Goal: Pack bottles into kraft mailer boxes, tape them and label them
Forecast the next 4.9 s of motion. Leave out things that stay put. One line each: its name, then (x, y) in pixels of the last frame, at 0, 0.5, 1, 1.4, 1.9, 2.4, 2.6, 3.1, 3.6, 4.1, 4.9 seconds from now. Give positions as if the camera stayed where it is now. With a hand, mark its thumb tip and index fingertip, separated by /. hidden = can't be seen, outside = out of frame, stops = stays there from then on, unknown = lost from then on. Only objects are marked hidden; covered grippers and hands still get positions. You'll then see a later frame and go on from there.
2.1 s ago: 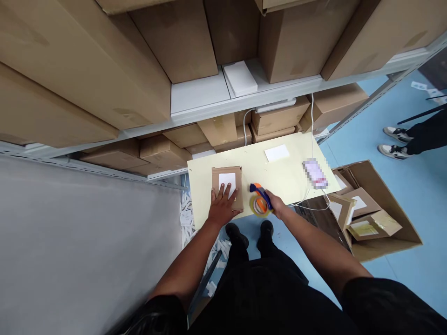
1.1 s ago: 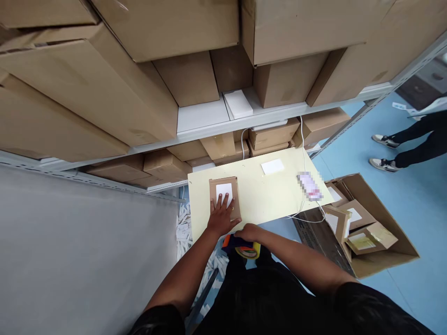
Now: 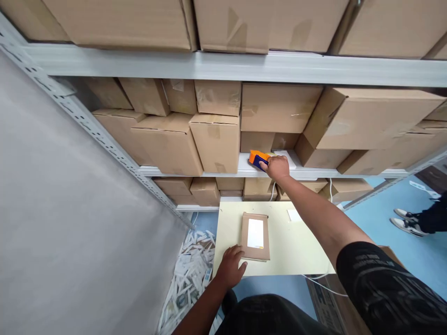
kraft mailer box: (255, 236) (255, 236) (257, 233) (266, 238) (267, 235) (268, 245) stops
white shipping label: (294, 215) (294, 215) (294, 215) (294, 215) (294, 215) (294, 215) (294, 215) (294, 215) (294, 215) (294, 215) (304, 208)
left hand: (244, 264)/(246, 254) (236, 246)/(238, 238) (245, 223)/(245, 216) (248, 234)/(247, 240) (252, 230)/(250, 230) (250, 246)/(247, 253) (248, 241)/(247, 244) (285, 222)/(285, 222) (294, 216)/(293, 214) (291, 213)/(291, 214) (309, 205)/(312, 201)
right hand: (260, 162)/(268, 166) (270, 183)/(272, 184) (268, 244)/(268, 252) (282, 221)/(283, 232) (291, 229)/(289, 236) (291, 246)/(291, 254) (296, 247)/(294, 257) (308, 246)/(306, 255) (315, 245)/(316, 251) (316, 244)/(316, 250) (313, 208)/(312, 211)

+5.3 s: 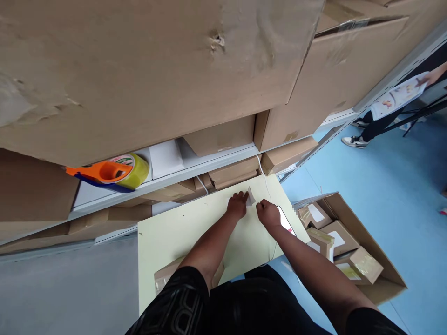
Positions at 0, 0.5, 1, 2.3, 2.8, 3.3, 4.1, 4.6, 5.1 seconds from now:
white shipping label: (250, 197) (246, 197) (242, 195) (223, 234) (163, 289) (179, 294) (194, 302) (179, 300) (169, 318)
left hand: (244, 206)/(248, 193) (245, 205)/(248, 195) (247, 206)/(248, 198) (188, 241)/(197, 244) outside outside outside outside outside
right hand: (261, 204)/(259, 209) (248, 192)/(251, 196) (238, 194)/(246, 196) (240, 251)/(230, 246) outside outside outside (162, 331)/(179, 310) outside/(154, 328)

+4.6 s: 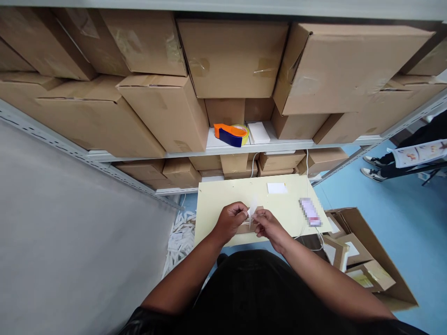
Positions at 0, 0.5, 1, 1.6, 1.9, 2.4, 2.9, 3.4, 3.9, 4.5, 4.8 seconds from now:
white shipping label: (253, 212) (254, 212) (267, 202) (264, 207) (264, 209) (257, 217) (259, 217) (260, 220) (261, 223) (260, 227) (255, 224)
left hand: (247, 214)/(246, 217) (243, 211)/(241, 214) (239, 206)/(241, 211) (248, 208)/(249, 212) (249, 208)/(250, 213) (248, 211)/(248, 213) (247, 209)/(248, 213) (250, 210)/(249, 215) (251, 212)/(249, 218) (250, 219)/(249, 223) (249, 223)/(249, 225)
right hand: (254, 214)/(256, 214) (261, 206)/(251, 210) (271, 205)/(266, 198) (274, 211)/(270, 200) (273, 213)/(268, 203) (266, 221)/(260, 210) (270, 220)/(264, 211) (271, 223)/(263, 214) (270, 226)/(262, 216) (270, 229)/(262, 220) (258, 246)/(253, 221)

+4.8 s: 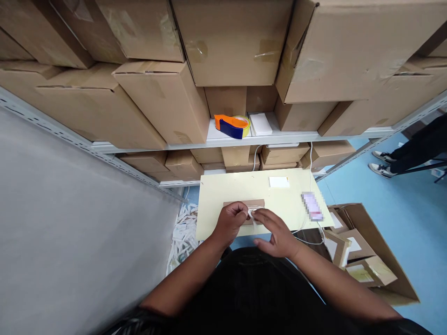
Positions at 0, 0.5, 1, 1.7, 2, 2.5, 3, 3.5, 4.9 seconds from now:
kraft mailer box: (246, 211) (246, 211) (246, 211) (246, 211) (246, 211) (246, 211) (245, 212) (244, 213) (315, 186)
white shipping label: (253, 215) (248, 217) (240, 214) (240, 203) (235, 207) (247, 212) (246, 211) (244, 211) (317, 184)
label backing paper: hidden (234, 206) (191, 233) hidden hidden hidden hidden hidden hidden
left hand: (248, 214)/(247, 216) (240, 222)/(239, 224) (184, 240)/(182, 244) (185, 225)/(186, 224) (213, 205)/(223, 212) (235, 213)/(239, 208) (234, 212)/(233, 199) (231, 215)/(235, 204) (300, 188)/(290, 169)
right hand: (256, 237)/(252, 213) (257, 211)/(256, 218) (255, 207)/(254, 213) (249, 204)/(249, 207) (255, 212)/(253, 209) (260, 215)/(259, 218) (257, 214)/(255, 214) (257, 215)/(256, 205) (348, 202)/(335, 196)

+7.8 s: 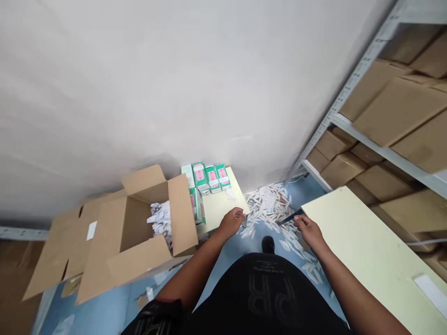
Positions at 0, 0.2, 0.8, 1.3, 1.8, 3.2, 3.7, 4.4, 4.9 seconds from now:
green and pink bottle carton: (196, 205) (196, 205) (194, 202) (200, 205) (232, 193) (372, 229) (382, 228) (378, 235) (391, 237)
pale blue bottle: hidden hidden hidden hidden hidden hidden hidden (378, 229) (400, 231)
left hand: (246, 215)/(244, 212) (231, 207)/(228, 203) (202, 214)/(186, 209) (206, 217)/(196, 214) (236, 213)/(223, 202) (371, 226)/(370, 216) (370, 218)/(370, 216) (376, 233)/(376, 224) (396, 234)/(400, 227)
right hand: (296, 217)/(292, 219) (277, 204)/(275, 206) (245, 199)/(245, 203) (226, 203)/(228, 206) (235, 184)/(235, 183) (359, 238)/(368, 231) (370, 231)/(383, 224) (367, 239)/(382, 234) (367, 238)/(379, 234)

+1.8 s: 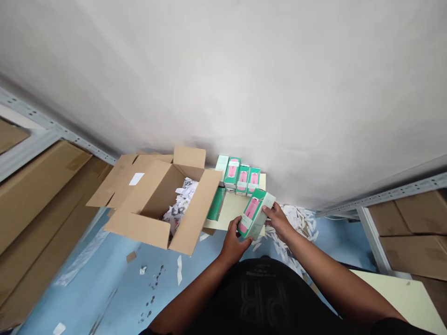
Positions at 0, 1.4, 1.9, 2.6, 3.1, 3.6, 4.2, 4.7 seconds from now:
green and pink bottle carton: (256, 214) outside outside outside outside outside stops
left hand: (250, 238)/(242, 217) outside outside outside outside outside outside outside
right hand: (263, 206)/(264, 202) outside outside outside outside outside outside outside

